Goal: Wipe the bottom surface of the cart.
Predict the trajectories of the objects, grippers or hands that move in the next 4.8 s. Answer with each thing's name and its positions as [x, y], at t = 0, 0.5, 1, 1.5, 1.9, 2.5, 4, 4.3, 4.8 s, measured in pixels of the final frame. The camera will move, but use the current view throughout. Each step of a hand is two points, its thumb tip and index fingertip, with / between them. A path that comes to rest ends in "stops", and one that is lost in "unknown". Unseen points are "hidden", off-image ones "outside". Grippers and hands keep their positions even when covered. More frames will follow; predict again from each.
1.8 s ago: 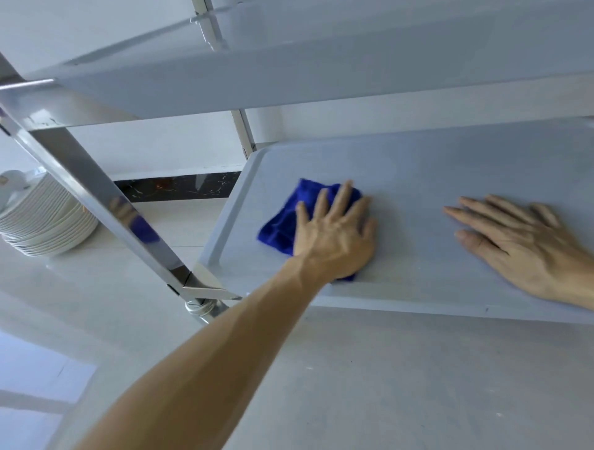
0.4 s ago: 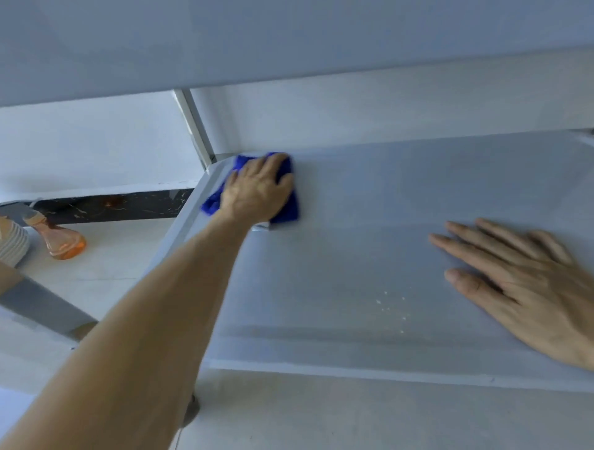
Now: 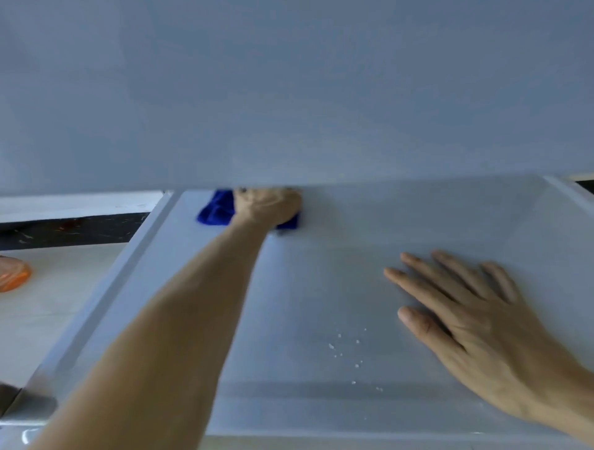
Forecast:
blue cleaning cloth: [249, 206] [266, 197] [327, 330] [234, 283] [342, 375] [325, 352] outside [528, 352] [488, 248]
left hand: [286, 189]/[278, 184] [302, 185]/[287, 160] [387, 336]/[394, 272] [279, 266]/[272, 226] [386, 331]/[407, 318] [238, 323]/[248, 288] [367, 326]/[358, 285] [336, 297]/[320, 260] [299, 297]/[286, 266]
right hand: [405, 305]/[394, 281] [427, 298]/[393, 255] [425, 287]/[400, 255] [426, 288]/[400, 256] [431, 272]/[402, 254] [291, 353]/[304, 300] [588, 310]/[565, 267] [529, 343]/[474, 299] [442, 245]/[444, 217]

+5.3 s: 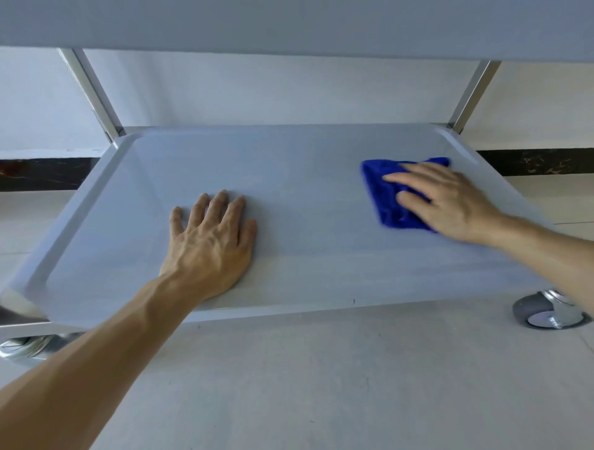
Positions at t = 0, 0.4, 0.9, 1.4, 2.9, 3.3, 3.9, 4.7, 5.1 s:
blue cleaning cloth: [405, 193] [401, 165] [449, 164] [311, 156] [442, 265] [347, 270] [350, 253] [405, 247] [358, 258]
left hand: [247, 219]/[240, 198] [252, 217]/[243, 197] [297, 195]/[291, 175] [298, 203]/[291, 182] [280, 222]/[279, 209] [247, 240]/[253, 217] [264, 233]/[267, 212] [271, 233]/[270, 211] [279, 223]/[278, 201]
right hand: [402, 195]/[391, 178] [371, 162]/[374, 154] [450, 157]/[439, 147] [292, 157]/[290, 144] [445, 307]/[419, 238] [321, 313]/[306, 235] [339, 290]/[312, 233] [377, 290]/[368, 227] [365, 232]/[362, 207]

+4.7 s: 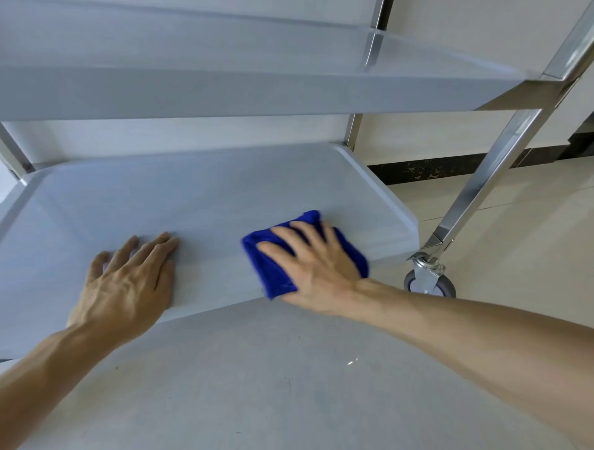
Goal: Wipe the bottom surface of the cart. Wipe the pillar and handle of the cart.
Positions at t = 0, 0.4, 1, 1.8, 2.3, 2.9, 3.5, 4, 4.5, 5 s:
blue cleaning cloth: [299, 255] [252, 271] [214, 272] [117, 294] outside [77, 304] [328, 248] outside outside outside
left hand: [170, 261]/[175, 240] [178, 251]/[179, 231] [232, 313]/[246, 266] [154, 333]/[163, 273] [13, 369]/[34, 300] [75, 268]/[94, 263] [265, 233]/[282, 202] [493, 115]/[516, 56] [516, 135]/[506, 83] unknown
right hand: [281, 296]/[266, 243] [252, 248]/[252, 227] [325, 230]/[311, 223] [247, 250]/[241, 241] [253, 252]/[239, 241] [165, 275]/[166, 238] [350, 213]/[331, 208] outside outside outside

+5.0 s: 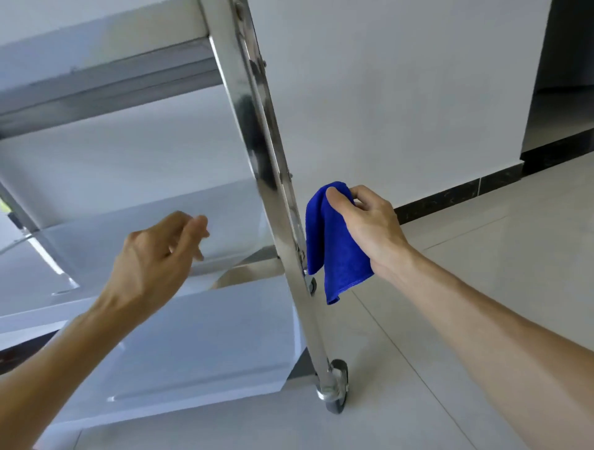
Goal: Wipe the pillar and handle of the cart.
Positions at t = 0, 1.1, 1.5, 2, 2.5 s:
blue cleaning cloth: [336, 239] [64, 221] outside hidden hidden
three-tier steel cart: [130, 255] outside outside outside outside
right hand: [332, 186]/[335, 206] [13, 128]/[48, 158] outside unknown

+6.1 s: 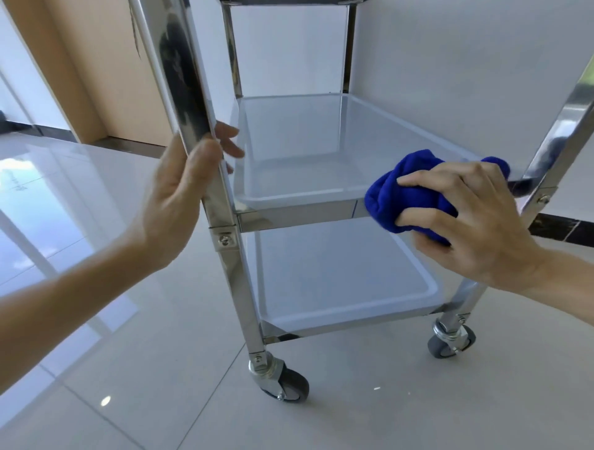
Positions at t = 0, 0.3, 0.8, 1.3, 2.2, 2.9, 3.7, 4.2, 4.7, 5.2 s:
blue cleaning cloth: [422, 197] [329, 270] [285, 312] [347, 311] [340, 305] [250, 136] [354, 146] [317, 1] [320, 152] [305, 210]
left hand: [213, 139]/[236, 134] [257, 232]/[260, 185] [234, 223]/[238, 196] [225, 221]/[231, 195] [151, 202]/[160, 168] [171, 120]/[178, 110] [285, 153]/[301, 156] [261, 153]/[274, 159] [250, 151]/[264, 160] [253, 150]/[264, 161]
right hand: [416, 212]/[398, 208] [330, 288]/[307, 300] [271, 342]/[255, 309] [357, 316]/[318, 323] [343, 322]/[318, 324] [241, 148]/[211, 125] [321, 148]/[378, 83] outside [285, 146]/[328, 91] [263, 208]/[328, 175]

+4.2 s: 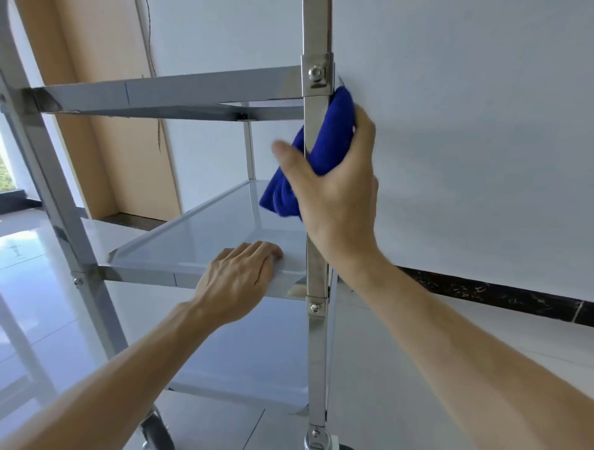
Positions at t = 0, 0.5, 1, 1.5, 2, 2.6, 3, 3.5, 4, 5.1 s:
blue cleaning cloth: [316, 158] [321, 266] [307, 312] [286, 394] [271, 389] [352, 301] [351, 275] [287, 263] [256, 270] [333, 280]
three-tier steel cart: [246, 232] [246, 232] [246, 232] [246, 232] [246, 232] [246, 231] [243, 228] [204, 239] [178, 248] [260, 240]
left hand: [266, 255]/[277, 259] [256, 253]/[268, 259] [258, 252]/[268, 260] [242, 251]/[253, 257] [233, 246]/[243, 265] [229, 166]/[277, 187] [205, 164]/[249, 206] [37, 179]/[116, 224] outside/[31, 234] outside/[76, 218]
right hand: [277, 143]/[337, 109] [290, 264]/[326, 212] [267, 311]/[329, 277] [264, 401]/[284, 363] [253, 400]/[269, 356] [331, 292]/[338, 279] [341, 242]/[349, 253] [286, 227]/[293, 240] [254, 242]/[257, 244] [332, 243]/[331, 251]

